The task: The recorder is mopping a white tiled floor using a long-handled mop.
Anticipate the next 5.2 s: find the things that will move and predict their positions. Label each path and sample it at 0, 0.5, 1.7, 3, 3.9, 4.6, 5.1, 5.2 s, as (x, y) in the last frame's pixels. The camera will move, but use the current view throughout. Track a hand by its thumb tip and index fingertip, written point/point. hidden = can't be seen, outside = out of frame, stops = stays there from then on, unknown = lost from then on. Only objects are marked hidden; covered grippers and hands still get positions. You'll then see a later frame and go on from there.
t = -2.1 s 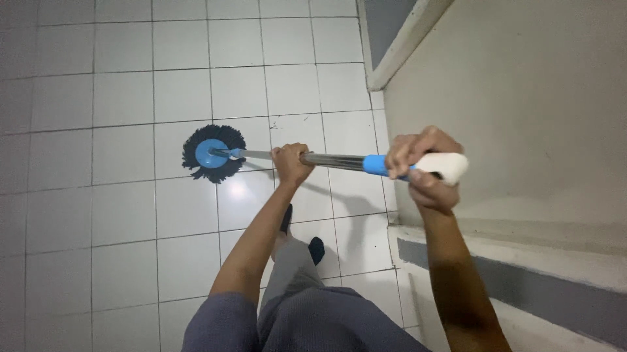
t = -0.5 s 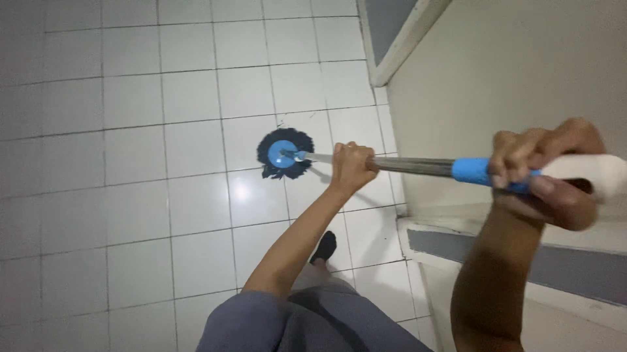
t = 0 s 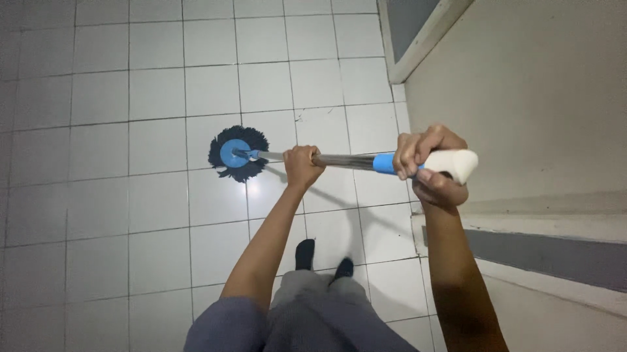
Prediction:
long-handled blue mop: (331, 160) (431, 191) (428, 227) (516, 253) (387, 231) (502, 262) (543, 275) (544, 278)
left hand: (319, 161)/(318, 161) (412, 182)/(406, 182) (402, 212)/(399, 212) (489, 232)/(485, 230) (368, 216)/(365, 219) (478, 245)/(469, 244) (510, 256)/(502, 253) (507, 255)/(503, 255)
right hand: (425, 173)/(425, 162) (587, 249)/(594, 236) (604, 289)/(610, 276) outside (526, 280)/(526, 270) outside outside outside

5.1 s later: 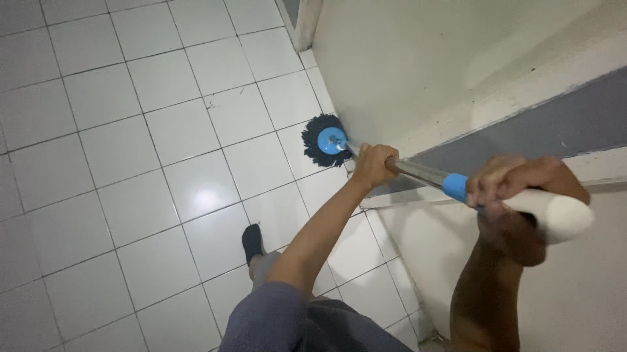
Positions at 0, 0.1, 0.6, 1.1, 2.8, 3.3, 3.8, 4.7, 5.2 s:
long-handled blue mop: (406, 168) (408, 171) (326, 181) (296, 190) (282, 196) (346, 193) (404, 177) (383, 162) (264, 131)
left hand: (399, 171)/(391, 170) (395, 170)/(391, 171) (321, 183)/(314, 185) (295, 184)/(289, 189) (288, 193)/(277, 200) (344, 190)/(334, 196) (396, 178)/(391, 172) (368, 168)/(366, 165) (266, 135)/(267, 133)
right hand: (503, 206)/(506, 189) (531, 203)/(531, 189) (479, 170)/(482, 158) (422, 181)/(419, 171) (409, 172)/(405, 163) (539, 176)/(531, 166) unknown

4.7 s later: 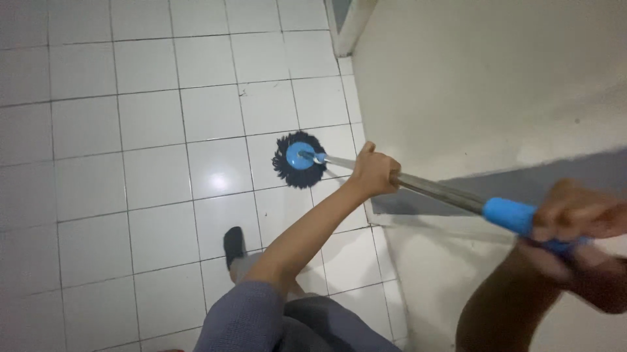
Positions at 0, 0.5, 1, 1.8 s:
long-handled blue mop: (408, 181) (296, 127) (135, 101) (86, 83)
left hand: (390, 183)/(388, 180) (296, 130)/(297, 129) (173, 116)/(168, 111) (144, 104)/(143, 108)
right hand: (581, 226)/(593, 218) (349, 161)/(356, 150) (129, 89)/(132, 79) (22, 51)/(26, 31)

